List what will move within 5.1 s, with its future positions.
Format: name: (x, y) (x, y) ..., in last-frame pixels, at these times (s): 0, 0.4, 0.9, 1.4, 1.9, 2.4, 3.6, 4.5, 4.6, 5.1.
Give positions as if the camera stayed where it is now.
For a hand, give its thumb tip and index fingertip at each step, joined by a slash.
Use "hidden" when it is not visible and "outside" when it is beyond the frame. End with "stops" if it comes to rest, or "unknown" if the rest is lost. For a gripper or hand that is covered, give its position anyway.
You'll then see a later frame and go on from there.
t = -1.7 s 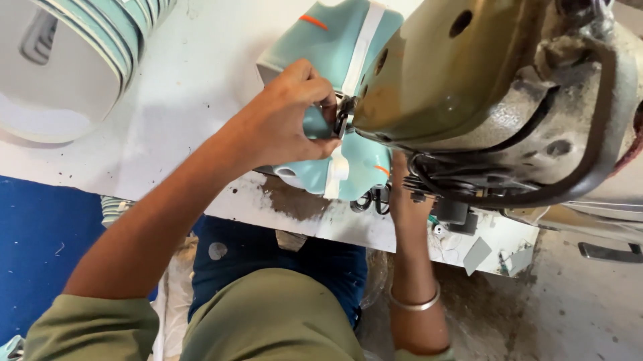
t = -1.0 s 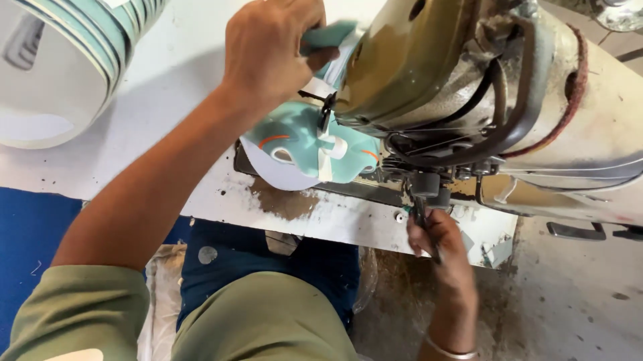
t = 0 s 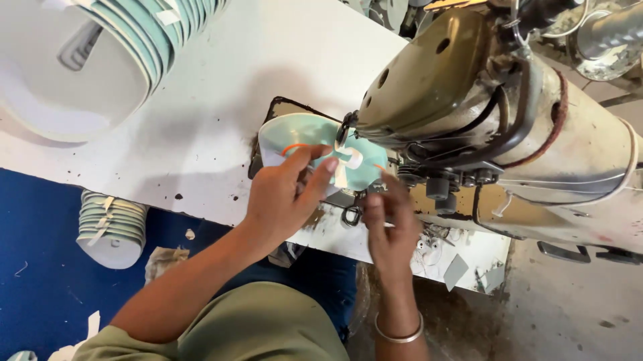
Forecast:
mint shoe upper with white strap: (320, 148) (320, 149) (323, 154) (325, 155) (325, 155) (322, 143) (320, 149) (331, 137) stops
left hand: (330, 166)/(326, 153) (312, 175)/(316, 155) (315, 170)/(328, 151) (323, 167)/(323, 147) (326, 170)/(322, 147) (328, 161)/(326, 137) (350, 110)/(331, 104) (333, 122)/(326, 121) stops
right hand: (372, 197)/(381, 175) (340, 193)/(345, 172) (306, 219)/(326, 186) (290, 220)/(327, 187) (288, 221)/(323, 185) (349, 177)/(365, 155) unknown

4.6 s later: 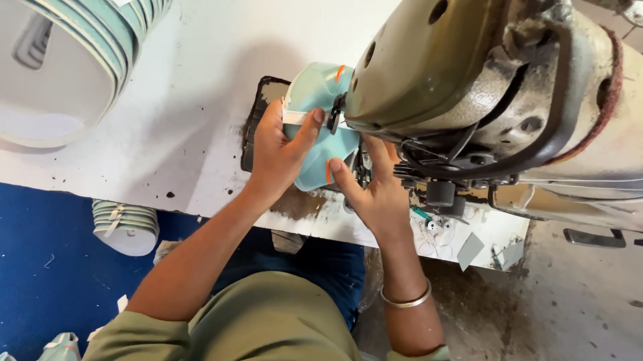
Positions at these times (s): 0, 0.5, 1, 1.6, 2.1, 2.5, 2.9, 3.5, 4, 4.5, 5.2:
mint shoe upper with white strap: (321, 127) (323, 124) (307, 135) (324, 138) (319, 126) (320, 101) (317, 77) stops
mint shoe upper with white strap: (48, 72) (48, 72) (48, 72) (48, 72) (48, 72) (48, 72) (48, 72) outside (226, 214) (228, 213) (219, 221)
black-handled scissors: (359, 183) (359, 183) (359, 183) (359, 183) (359, 183) (359, 183) (350, 187) (366, 189) (363, 207) stops
left hand: (320, 113)/(312, 111) (317, 114)/(312, 110) (302, 195)/(300, 190) (294, 168)/(310, 143) (289, 146)/(308, 123) (295, 128)/(309, 102) (134, 90)/(95, 67) (7, 55)/outside (218, 287)/(230, 257) (216, 261)/(218, 247) (212, 273)/(212, 257)
right hand: (332, 161)/(357, 120) (339, 165)/(365, 127) (384, 153)/(381, 146) (345, 182)/(349, 154) (346, 174)/(346, 145) (353, 159)/(355, 134) (352, 186)/(379, 175) (366, 191)/(383, 189) (241, 272)/(251, 254) (264, 279)/(261, 274) (249, 276)/(248, 272)

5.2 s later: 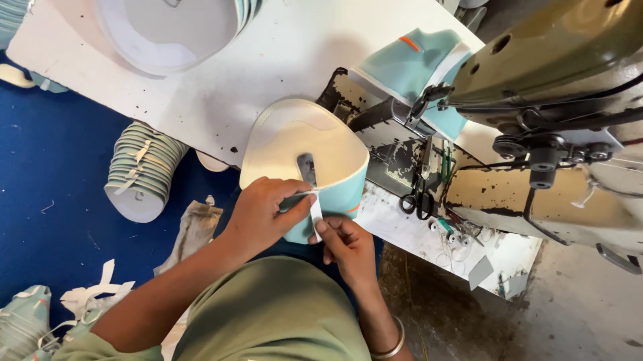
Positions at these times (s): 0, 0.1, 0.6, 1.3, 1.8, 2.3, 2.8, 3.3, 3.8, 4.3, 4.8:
mint shoe upper with white strap: (417, 75) (417, 75) (417, 75) (417, 75) (417, 75) (417, 75) (450, 55) outside hidden hidden hidden
mint shoe upper with white strap: (306, 170) (307, 172) (331, 231) (412, 163) (421, 140) (423, 130) (423, 130) (423, 130) (433, 125) (425, 128) (447, 115)
black-handled scissors: (419, 193) (419, 193) (419, 193) hidden hidden (437, 197) (531, 211) (499, 195) hidden hidden hidden
left hand: (312, 203)/(309, 193) (312, 200)/(309, 192) (332, 242)/(333, 229) (425, 141)/(427, 125) (426, 117)/(423, 100) (448, 63)/(450, 32) (466, 54)/(468, 40) (453, 15)/outside (445, 171)/(458, 150) (409, 136)/(399, 132) (437, 149)/(430, 111)
right hand: (321, 226)/(315, 225) (322, 234)/(316, 229) (340, 242)/(378, 209) (430, 152)/(447, 148) (441, 119)/(448, 104) (427, 197)/(440, 200) (527, 212)/(497, 214) (473, 204)/(474, 201) (445, 175)/(460, 165) (436, 177)/(444, 187) (442, 172)/(452, 149)

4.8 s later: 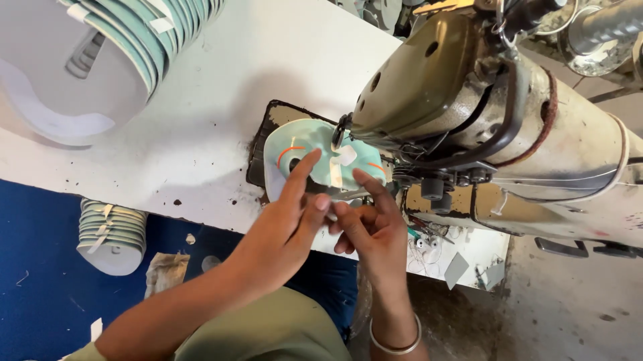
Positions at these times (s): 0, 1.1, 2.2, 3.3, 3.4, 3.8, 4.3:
mint shoe upper with white strap: (321, 160) (322, 165) (318, 149) (327, 151) (330, 149) (329, 138) (332, 140)
left hand: (320, 195)/(315, 152) (315, 173)/(325, 150) (329, 151)/(329, 128) (336, 132)/(321, 131) (328, 136)/(320, 133) (328, 129)/(320, 128) (330, 126)/(321, 128)
right hand: (342, 207)/(356, 177) (303, 217)/(322, 187) (356, 166)/(363, 151) unknown

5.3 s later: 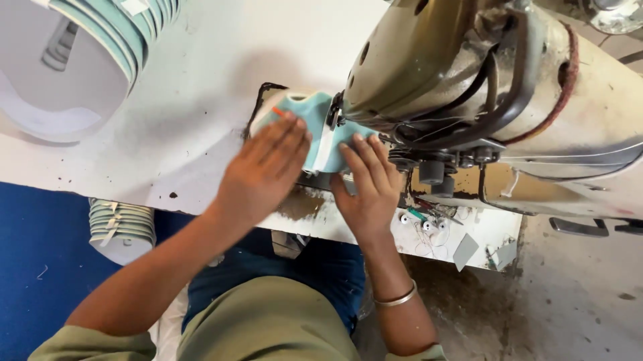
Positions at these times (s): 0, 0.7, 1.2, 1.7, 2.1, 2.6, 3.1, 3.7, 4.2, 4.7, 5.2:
mint shoe upper with white strap: (316, 132) (317, 101) (309, 86) stops
mint shoe upper with white strap: (60, 70) (60, 70) (35, 59) (91, 119) (231, 190) (239, 197) (238, 201) (235, 215) (242, 291) (298, 289) (323, 172)
left hand: (295, 156)/(307, 134) (302, 126)/(314, 104) (106, 28)/(62, 4) (167, 168)/(150, 143) (230, 247)/(230, 204) (237, 234)/(240, 222) (247, 238)/(246, 231) (237, 243)/(237, 238) (248, 298)/(248, 283) (295, 270)/(300, 250) (325, 144)/(315, 123)
right hand: (335, 173)/(344, 149) (353, 154)/(356, 128) (351, 188)/(363, 178) (282, 227)/(289, 210) (257, 258)/(262, 250) (270, 246)/(262, 249) (266, 246)/(259, 253) (260, 276)/(255, 270) (257, 310)/(277, 270) (311, 275)/(329, 261) (334, 155)/(355, 140)

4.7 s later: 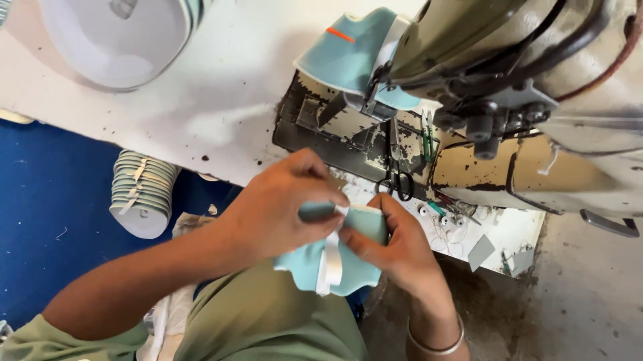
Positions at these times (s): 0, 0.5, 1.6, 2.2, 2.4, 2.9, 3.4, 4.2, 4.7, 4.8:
mint shoe upper with white strap: (357, 58) (357, 58) (376, 50) (393, 60) (398, 56) hidden hidden hidden hidden hidden
mint shoe upper with white strap: (332, 248) (359, 146) (358, 122) stops
black-handled scissors: (393, 174) hidden (400, 185) (481, 185) (478, 188) (425, 172) (420, 170) (410, 164) stops
left hand: (335, 224)/(342, 205) (366, 115)/(359, 94) (378, 53)/(370, 16) (393, 36)/(411, 28) (397, 37)/(409, 30) (361, 7)/outside (351, 126)/(352, 110) (343, 130)/(365, 111) (361, 131)/(361, 113) (360, 132)/(360, 113)
right hand: (345, 236)/(362, 226) (369, 133)/(388, 123) (397, 195)/(402, 191) (495, 194)/(489, 187) (482, 192)/(493, 193) (430, 177)/(436, 170) (380, 161)/(388, 141) (343, 183)/(355, 156) (334, 182)/(353, 152) (334, 182)/(355, 153)

